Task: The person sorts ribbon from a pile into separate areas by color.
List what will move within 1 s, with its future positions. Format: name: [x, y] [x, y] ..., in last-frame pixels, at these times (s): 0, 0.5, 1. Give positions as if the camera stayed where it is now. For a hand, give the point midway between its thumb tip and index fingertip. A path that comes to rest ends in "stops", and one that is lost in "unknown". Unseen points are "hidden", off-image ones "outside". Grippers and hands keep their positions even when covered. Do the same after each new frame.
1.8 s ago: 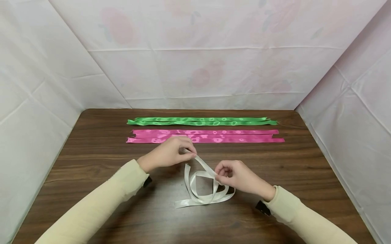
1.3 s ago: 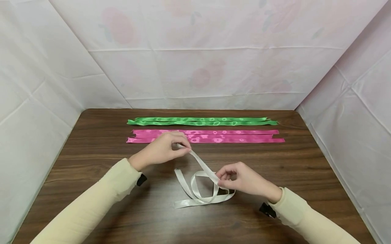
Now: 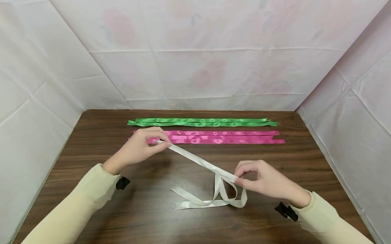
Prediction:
white satin ribbon: [221, 173] [213, 161] [207, 152]
left hand: [164, 147] [154, 144] [145, 143]
right hand: [230, 184] [241, 175] [251, 164]

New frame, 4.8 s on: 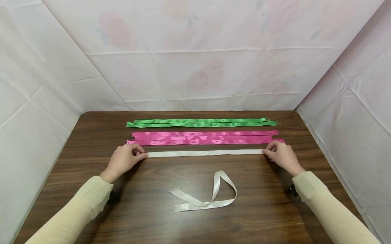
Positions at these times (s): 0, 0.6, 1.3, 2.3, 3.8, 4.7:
white satin ribbon: [215, 192] [215, 192] [215, 192] [215, 192] [220, 182] [231, 169]
left hand: [139, 156] [136, 146] [147, 152] [194, 175] [212, 185] [203, 174]
right hand: [261, 152] [270, 146] [263, 148] [230, 163] [218, 171] [226, 163]

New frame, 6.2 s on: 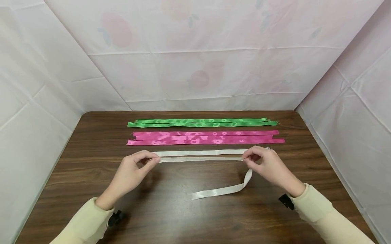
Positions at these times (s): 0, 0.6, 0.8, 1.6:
white satin ribbon: [232, 160] [219, 158] [215, 158] [205, 160]
left hand: [153, 161] [136, 156] [133, 156] [131, 161]
right hand: [240, 161] [248, 160] [253, 159] [267, 156]

